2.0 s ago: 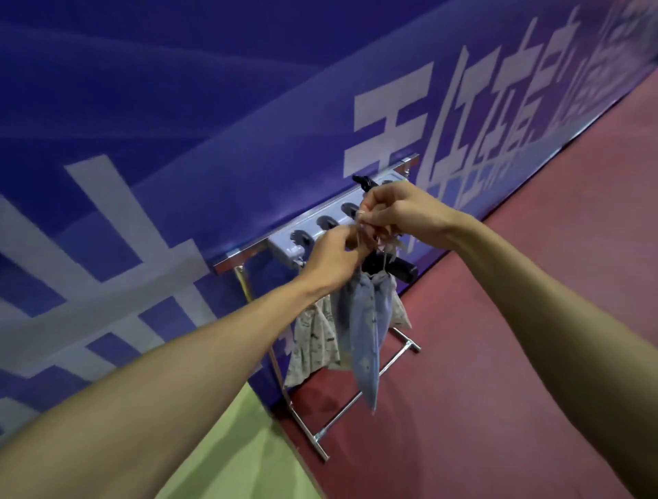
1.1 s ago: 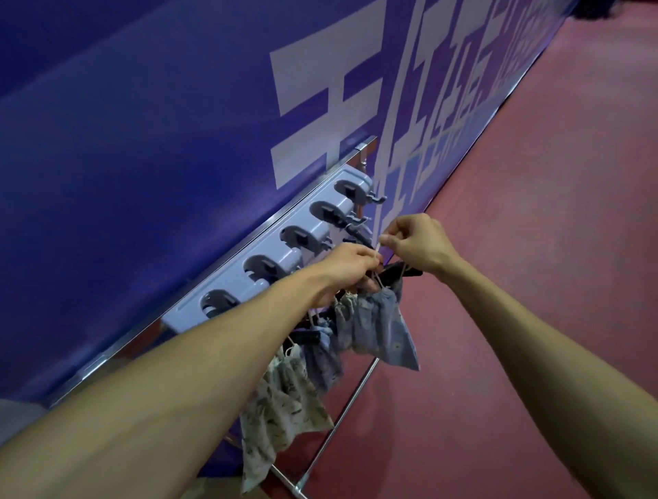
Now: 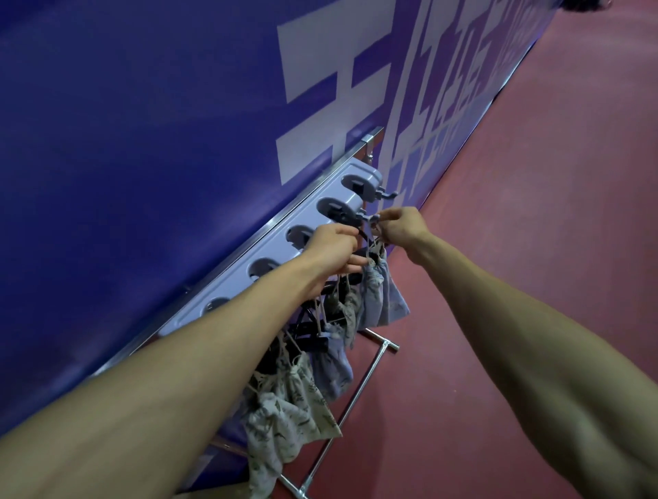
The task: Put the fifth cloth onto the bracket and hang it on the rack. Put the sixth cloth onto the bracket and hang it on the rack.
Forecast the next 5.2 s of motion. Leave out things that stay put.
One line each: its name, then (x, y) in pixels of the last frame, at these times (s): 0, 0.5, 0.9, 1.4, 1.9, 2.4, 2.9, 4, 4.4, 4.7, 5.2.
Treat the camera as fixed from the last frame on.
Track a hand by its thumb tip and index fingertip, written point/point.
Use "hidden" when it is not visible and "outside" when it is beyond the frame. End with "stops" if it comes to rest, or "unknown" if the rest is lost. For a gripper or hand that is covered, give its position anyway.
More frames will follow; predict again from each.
light blue drawstring bag: (381, 291) (371, 316) stops
left hand: (349, 245)/(360, 231) (201, 297)/(225, 273) unknown
right hand: (381, 230)/(370, 227) (281, 256)/(265, 248) outside unknown

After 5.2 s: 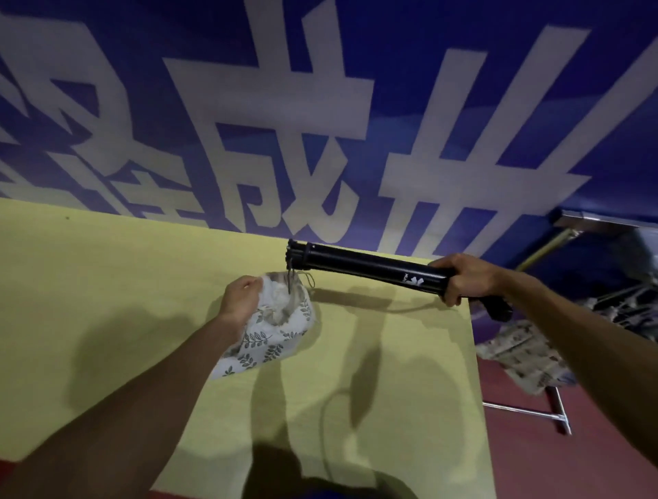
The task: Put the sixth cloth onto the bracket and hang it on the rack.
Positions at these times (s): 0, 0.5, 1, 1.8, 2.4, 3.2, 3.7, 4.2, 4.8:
white leaf-print drawstring bag: (267, 331) (304, 326) (332, 322) (351, 329) (338, 324) (335, 326) (336, 325) (338, 327) (364, 310)
black hand pump: (386, 271) (367, 304) (391, 327) (423, 371) (413, 361) (413, 361) (413, 361) (415, 346) (442, 281)
left hand: (260, 279)/(267, 283) (328, 275)/(333, 276) (393, 285)/(397, 299) (408, 311)/(410, 321) (403, 311)/(403, 321) (402, 316)/(400, 317) (391, 321)/(392, 318) (387, 305)/(389, 307) (393, 225)/(404, 224)
right hand: (449, 304)/(428, 293) (415, 318)/(406, 308) (390, 338)/(379, 319) (398, 349)/(396, 351) (418, 326)/(420, 326) (404, 341)/(404, 340) (413, 350)/(417, 335) (422, 327)/(419, 334) (433, 203)/(421, 207)

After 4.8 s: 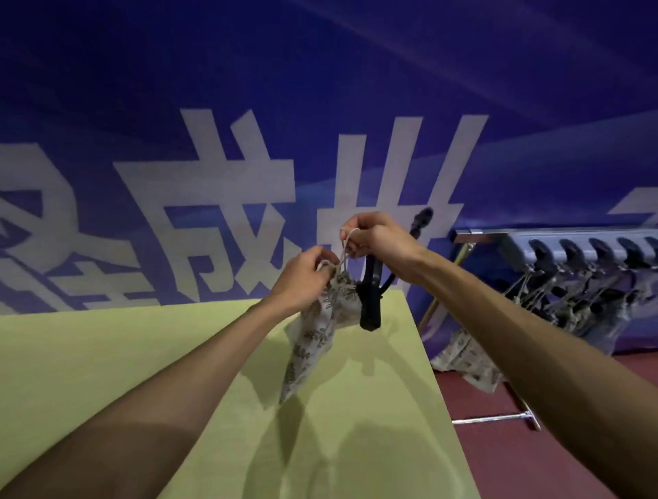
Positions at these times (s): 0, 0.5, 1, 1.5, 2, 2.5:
white leaf-print drawstring bag: (317, 329) (354, 326) (423, 335) (544, 328) outside (649, 323)
black hand pump: (369, 293) (401, 259) (487, 273) (624, 294) outside outside
left hand: (329, 262)/(337, 260) (393, 221)/(401, 234) (454, 264)/(453, 261) (614, 240)/(606, 231) outside outside
right hand: (353, 239)/(344, 244) (386, 179)/(378, 185) (500, 188)/(493, 186) (637, 210)/(635, 215) outside outside

